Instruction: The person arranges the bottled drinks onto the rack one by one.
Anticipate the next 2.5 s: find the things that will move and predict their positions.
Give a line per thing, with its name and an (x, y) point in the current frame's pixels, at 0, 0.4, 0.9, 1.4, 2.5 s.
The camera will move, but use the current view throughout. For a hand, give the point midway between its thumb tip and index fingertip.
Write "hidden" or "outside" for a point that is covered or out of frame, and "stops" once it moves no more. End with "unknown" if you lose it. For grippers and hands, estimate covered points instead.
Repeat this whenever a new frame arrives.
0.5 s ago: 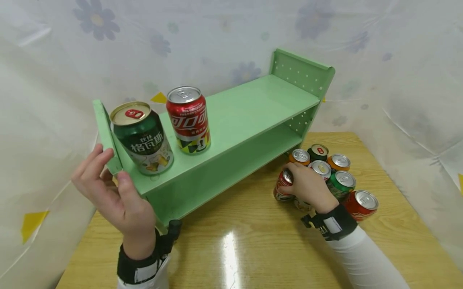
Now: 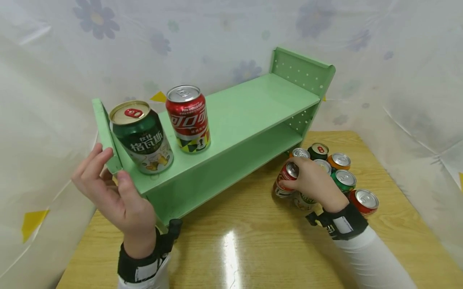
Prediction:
red Coca-Cola can with patterned base: (287, 180) (290, 172) (293, 161) (296, 147) (276, 100)
right hand: (286, 175) (289, 165) (291, 154) (291, 138) (272, 86)

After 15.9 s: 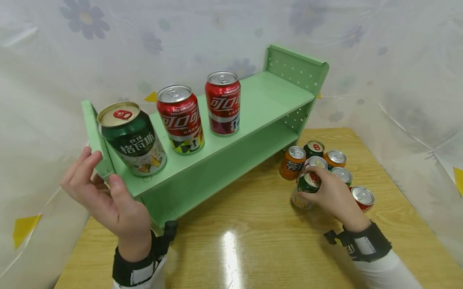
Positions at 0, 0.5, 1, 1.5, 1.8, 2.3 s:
green kvass can with gold top: (306, 190) (309, 171) (317, 141) (324, 116) (322, 97) (304, 84)
right hand: (304, 182) (306, 162) (314, 132) (321, 102) (322, 81) (303, 68)

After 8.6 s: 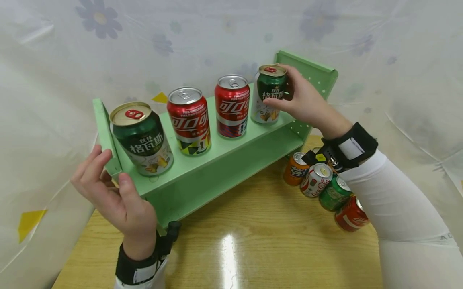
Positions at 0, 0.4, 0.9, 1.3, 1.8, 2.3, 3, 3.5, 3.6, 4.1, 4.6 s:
plain red Coca-Cola can: (352, 215) (352, 215) (352, 215) (352, 215) (354, 212) (355, 212) (355, 212) (365, 212) (369, 210) (379, 186) (375, 154)

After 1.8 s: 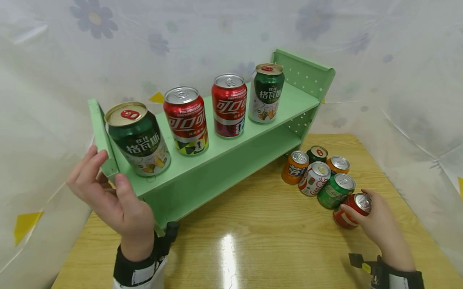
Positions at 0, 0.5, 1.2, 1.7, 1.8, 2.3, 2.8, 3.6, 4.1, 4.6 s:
plain red Coca-Cola can: (352, 210) (353, 210) (353, 210) (363, 210) (367, 208) (376, 184) (372, 152) (355, 104) (330, 89) (316, 86)
right hand: (357, 197) (358, 200) (358, 201) (368, 199) (372, 197) (382, 171) (381, 137) (360, 87) (334, 71) (320, 68)

